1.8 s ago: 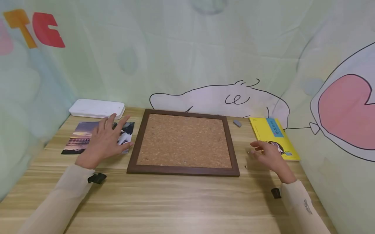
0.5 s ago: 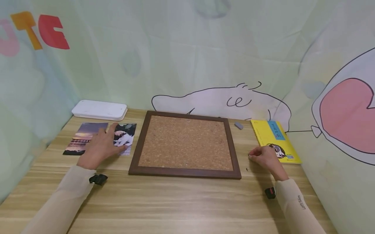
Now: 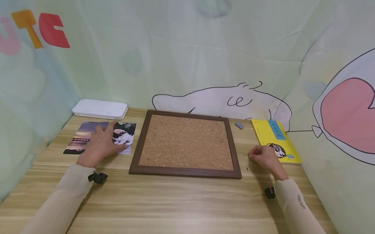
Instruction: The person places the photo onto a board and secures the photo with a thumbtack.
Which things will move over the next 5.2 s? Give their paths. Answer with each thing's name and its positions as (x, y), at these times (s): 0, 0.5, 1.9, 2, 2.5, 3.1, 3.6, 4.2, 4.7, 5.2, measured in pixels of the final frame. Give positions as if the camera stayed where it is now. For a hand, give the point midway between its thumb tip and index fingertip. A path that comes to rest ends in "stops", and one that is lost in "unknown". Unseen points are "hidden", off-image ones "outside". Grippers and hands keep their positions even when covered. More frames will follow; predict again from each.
cat photo: (122, 138) (121, 136) (131, 127) (132, 128) (142, 127) (150, 128) (155, 132) (160, 135) stops
small thumbtack: (248, 155) (251, 151) (238, 138) (237, 137) (232, 131) (220, 126) (208, 123) (202, 121) (198, 119) (186, 121)
left hand: (115, 133) (108, 129) (116, 122) (119, 122) (129, 121) (137, 122) (143, 127) (147, 132) (149, 134) (150, 135)
right hand: (242, 156) (242, 150) (231, 137) (230, 136) (224, 130) (213, 124) (201, 122) (195, 121) (191, 119) (180, 120)

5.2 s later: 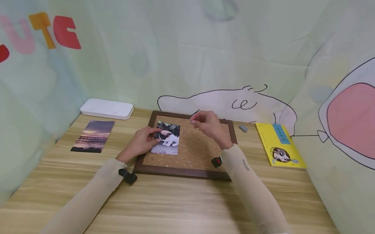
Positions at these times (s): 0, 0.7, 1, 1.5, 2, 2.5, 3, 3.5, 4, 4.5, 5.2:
small thumbtack: (190, 122) (183, 125) (178, 124) (174, 125) (172, 125) (171, 125) stops
right hand: (185, 121) (177, 125) (172, 124) (169, 125) (167, 126) (165, 126) stops

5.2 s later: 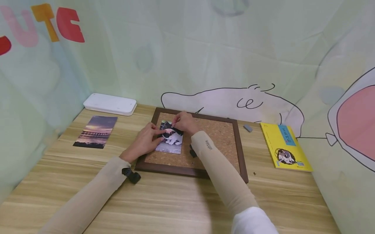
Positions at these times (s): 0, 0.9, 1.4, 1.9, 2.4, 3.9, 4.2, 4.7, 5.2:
left hand: (157, 134) (157, 134) (157, 132) (149, 126) (131, 128) (95, 124) (90, 127) stops
right hand: (167, 126) (166, 124) (177, 119) (197, 124) (211, 130) (238, 154) (242, 159) (246, 167) (246, 170)

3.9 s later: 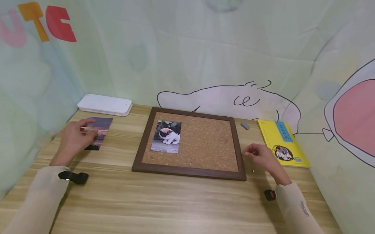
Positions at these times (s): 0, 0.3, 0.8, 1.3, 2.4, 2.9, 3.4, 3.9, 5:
sunset bridge photo: (94, 133) (94, 133) (94, 133) (92, 133) (107, 127) (133, 128) (152, 130) (167, 132) (184, 135)
small thumbtack: (253, 171) (253, 171) (253, 171) (252, 170) (249, 159) (247, 153) (245, 149) (241, 143) (234, 139)
left hand: (90, 126) (85, 128) (83, 129) (82, 130) (95, 122) (120, 124) (138, 126) (153, 128) (171, 129)
right hand: (236, 152) (240, 157) (244, 165) (244, 168) (242, 157) (239, 153) (238, 148) (234, 143) (227, 138)

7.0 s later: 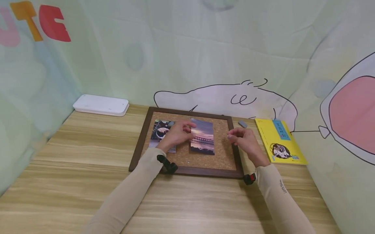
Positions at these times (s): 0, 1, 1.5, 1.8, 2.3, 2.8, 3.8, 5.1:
sunset bridge photo: (202, 136) (209, 138) stops
small thumbtack: (227, 135) (227, 133) (226, 129) (222, 127) (215, 126) stops
left hand: (189, 131) (195, 131) stops
right hand: (220, 134) (220, 132) (219, 129) (215, 127) (207, 126) stops

